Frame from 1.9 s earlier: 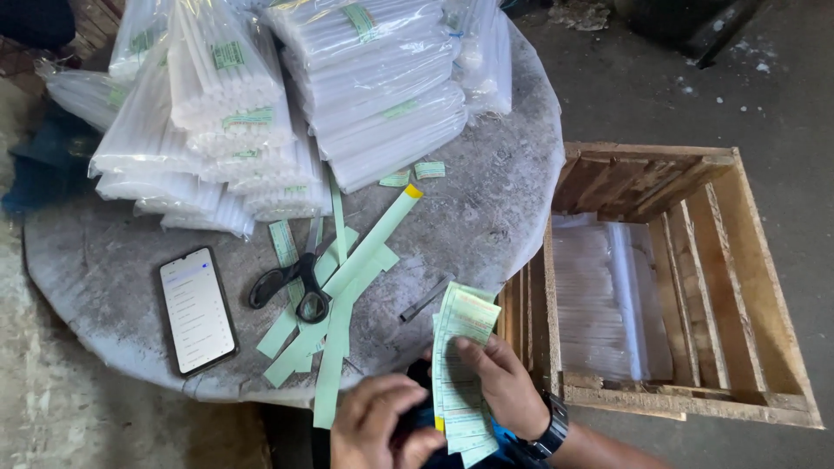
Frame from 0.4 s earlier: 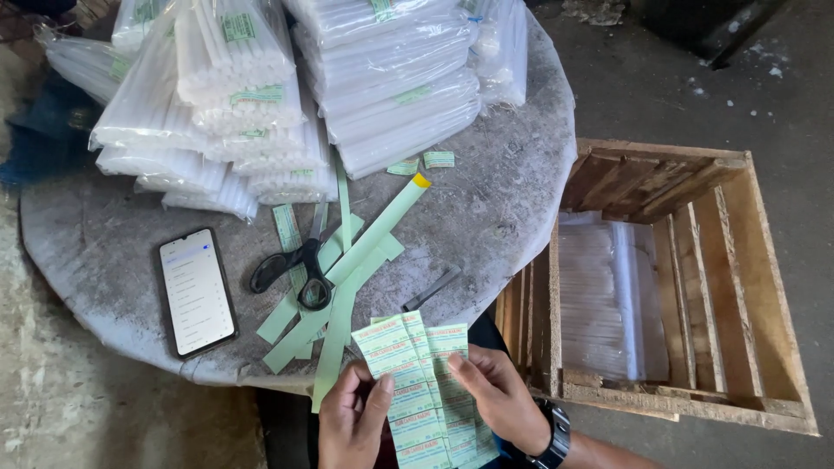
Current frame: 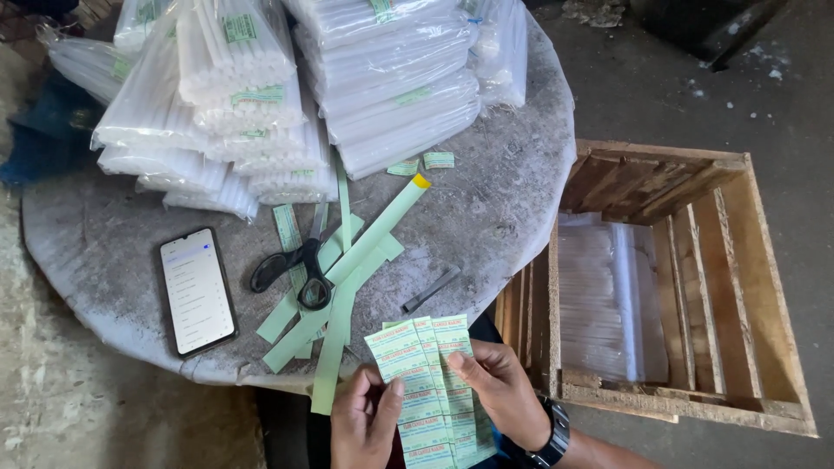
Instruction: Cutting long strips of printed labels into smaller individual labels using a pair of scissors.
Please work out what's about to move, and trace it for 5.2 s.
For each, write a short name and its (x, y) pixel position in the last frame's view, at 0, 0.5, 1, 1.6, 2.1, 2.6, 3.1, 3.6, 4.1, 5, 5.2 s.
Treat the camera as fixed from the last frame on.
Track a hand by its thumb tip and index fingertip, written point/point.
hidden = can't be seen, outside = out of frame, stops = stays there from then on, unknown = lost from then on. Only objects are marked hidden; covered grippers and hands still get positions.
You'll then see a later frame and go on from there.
stack of green printed label strips: (430, 391) (460, 381) (455, 381) (466, 374) (444, 385) (439, 438) (431, 407) (412, 355) (415, 355) (422, 392) (413, 376)
left hand: (397, 382)/(397, 392) (436, 412)/(424, 417) (415, 397)/(412, 406) (443, 403)/(434, 407) (404, 396)/(387, 406) (420, 425)/(404, 425) (406, 391)/(398, 397) (361, 369)/(363, 375) (372, 370)/(366, 386) (382, 380)/(371, 397) (367, 380)/(375, 380)
right hand: (454, 354)/(485, 381) (461, 336)/(454, 327) (475, 327)/(453, 311) (475, 325)/(467, 308) (507, 324)/(476, 300) (485, 421)/(467, 421) (451, 407)/(440, 407) (467, 329)/(465, 344) (467, 328)/(466, 346) (469, 385)/(493, 391) (462, 361)/(483, 371)

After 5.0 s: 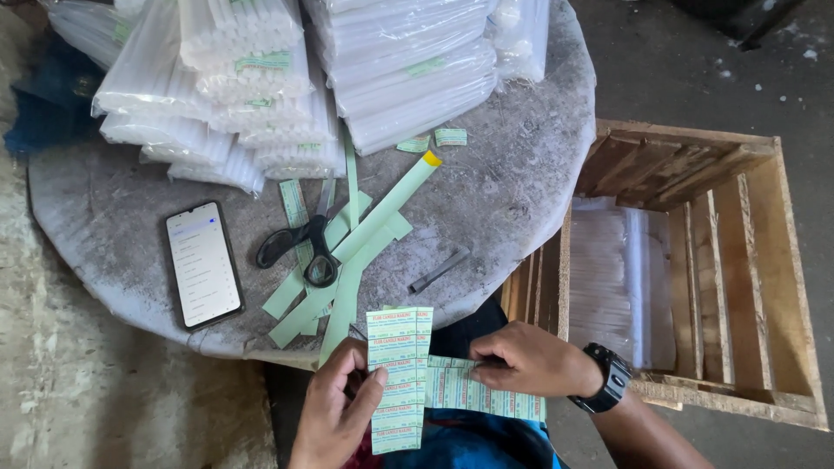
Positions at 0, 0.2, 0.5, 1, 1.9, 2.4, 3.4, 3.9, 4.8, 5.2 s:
stack of green printed label strips: (424, 380) (415, 364) (411, 363) (427, 384) (418, 399) (429, 416) (471, 434) (416, 366) (441, 375) (439, 376)
left hand: (383, 368)/(371, 385) (368, 368)/(376, 366) (357, 366)/(365, 366) (369, 382)/(358, 390) (358, 388)/(340, 403) (336, 408)/(334, 416) (442, 405)/(411, 417) (388, 361)/(380, 380) (402, 399)/(404, 402) (420, 363)/(407, 379)
right hand: (472, 374)/(496, 382) (465, 350)/(486, 362) (464, 349)/(491, 362) (470, 372)/(489, 380) (488, 387)/(514, 383) (519, 401)/(544, 405) (490, 400)/(463, 374) (519, 309)/(432, 306) (467, 324)/(489, 354) (477, 348)/(424, 310)

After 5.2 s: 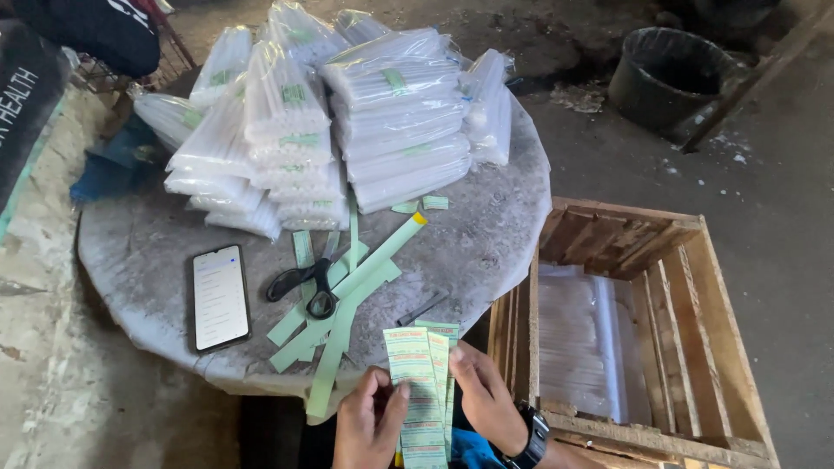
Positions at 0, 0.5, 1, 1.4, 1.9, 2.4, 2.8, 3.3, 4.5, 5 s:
stack of green printed label strips: (422, 391) (442, 385) (446, 378) (446, 355) (450, 375) (437, 393) (435, 398) (444, 392) (457, 366) (447, 386)
left hand: (406, 387)/(394, 403) (428, 380)/(417, 358) (431, 406)/(401, 352) (437, 416)/(418, 386) (411, 422)/(376, 359) (406, 424)/(406, 407) (407, 430)/(402, 430) (413, 447)/(413, 432) (437, 433)/(401, 395) (413, 444)/(412, 429)
right hand: (451, 352)/(411, 328) (459, 352)/(424, 355) (462, 333)/(440, 309) (467, 317)/(459, 274) (481, 328)/(487, 297) (473, 340)/(460, 310) (463, 339)/(439, 311) (475, 323)/(474, 295) (503, 320)/(499, 307) (484, 314)/(487, 307)

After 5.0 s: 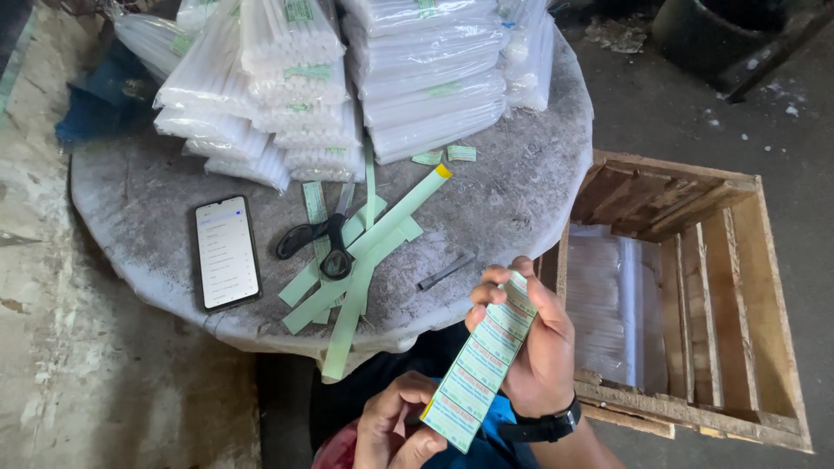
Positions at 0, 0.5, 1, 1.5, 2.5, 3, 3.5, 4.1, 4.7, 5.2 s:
stack of green printed label strips: (482, 362) (487, 365) (504, 364) (498, 361) (483, 353) (479, 371) (475, 368) (479, 355) (464, 354) (459, 349)
left hand: (444, 424)/(441, 404) (443, 437)/(440, 412) (436, 392)/(417, 403) (436, 399)/(404, 372) (460, 420)/(430, 386) (428, 432)/(429, 404) (427, 427)/(432, 419) (430, 406)/(425, 424) (405, 406)/(418, 386) (403, 403)/(408, 385)
right hand: (527, 284)/(529, 275) (543, 291)/(544, 279) (578, 325)/(573, 308) (574, 315)/(568, 300) (543, 303)/(543, 273) (529, 289)/(527, 273) (528, 293)/(523, 272) (532, 295)/(517, 253) (521, 318)/(459, 284) (544, 309)/(479, 267)

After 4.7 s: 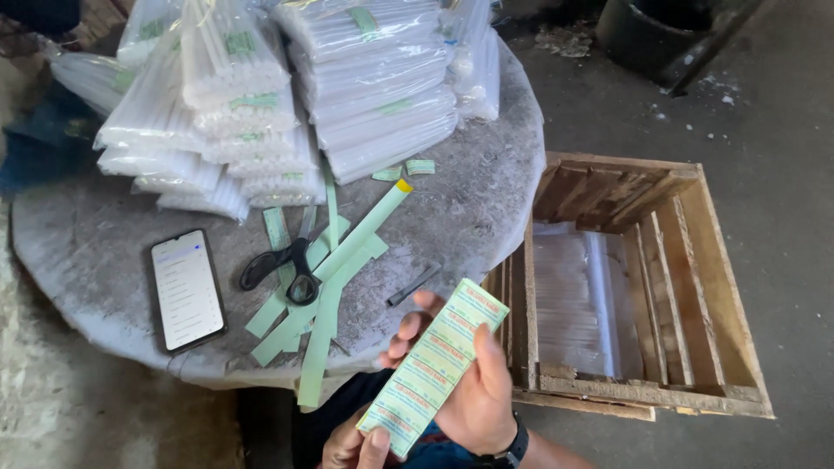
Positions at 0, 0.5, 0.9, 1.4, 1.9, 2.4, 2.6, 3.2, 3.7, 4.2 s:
stack of green printed label strips: (434, 366) (428, 362) (402, 342) (416, 340) (523, 267) (541, 315) (530, 323) (492, 320) (482, 323) (502, 309)
black-handled scissors: (289, 258) (289, 258) (289, 258) (289, 258) (289, 258) (289, 258) (291, 251) (285, 238) (230, 259) (230, 259)
thin green paper offcut: (331, 208) (331, 208) (331, 208) (331, 208) (331, 208) (331, 208) (331, 208) (331, 208) (323, 188) (167, 320)
left hand: (383, 426)/(395, 403) (380, 422)/(385, 404) (369, 412)/(375, 431) (373, 410)/(385, 408) (298, 283)/(308, 277) (281, 283)/(257, 241) (294, 281)/(277, 243) (257, 269)/(272, 245) (326, 213)/(325, 205) (138, 324)/(135, 325)
right hand: (479, 325)/(418, 298) (498, 314)/(436, 280) (411, 345)/(372, 338) (420, 345)/(381, 350) (507, 282)/(479, 301) (533, 324)/(508, 349) (525, 324)/(502, 352) (491, 317)/(471, 344) (480, 320)/(462, 347) (498, 307)/(484, 321)

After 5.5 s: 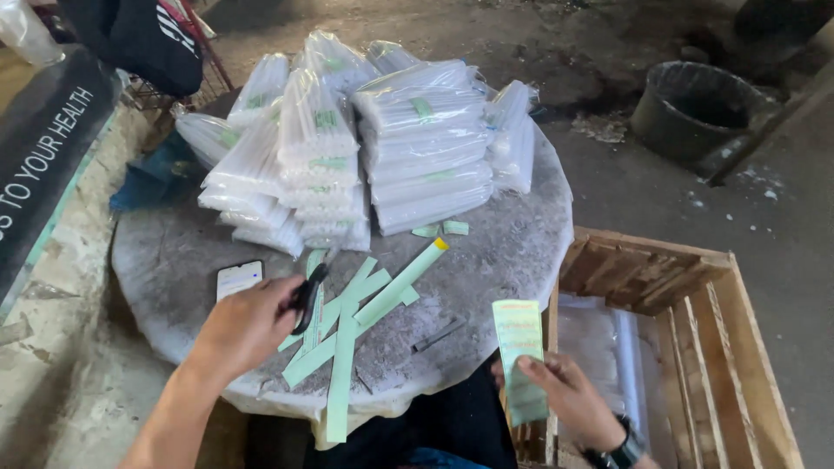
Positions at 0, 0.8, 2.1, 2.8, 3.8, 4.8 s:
stack of green printed label strips: (521, 358) (516, 334) (505, 348) (506, 350) (499, 341) (500, 284)
black-handled scissors: (313, 284) (416, 364) (439, 356) (438, 354) (443, 337) (425, 312)
left hand: (292, 318)/(302, 281) (408, 423)/(404, 354) (435, 408)/(434, 337) (429, 407)/(433, 339) (440, 387)/(437, 334) (429, 366)/(420, 314)
right hand: (520, 358)/(496, 373) (520, 336)/(538, 362) (511, 350)/(558, 358) (510, 350)/(561, 357) (499, 341)/(540, 351) (490, 276)/(532, 284)

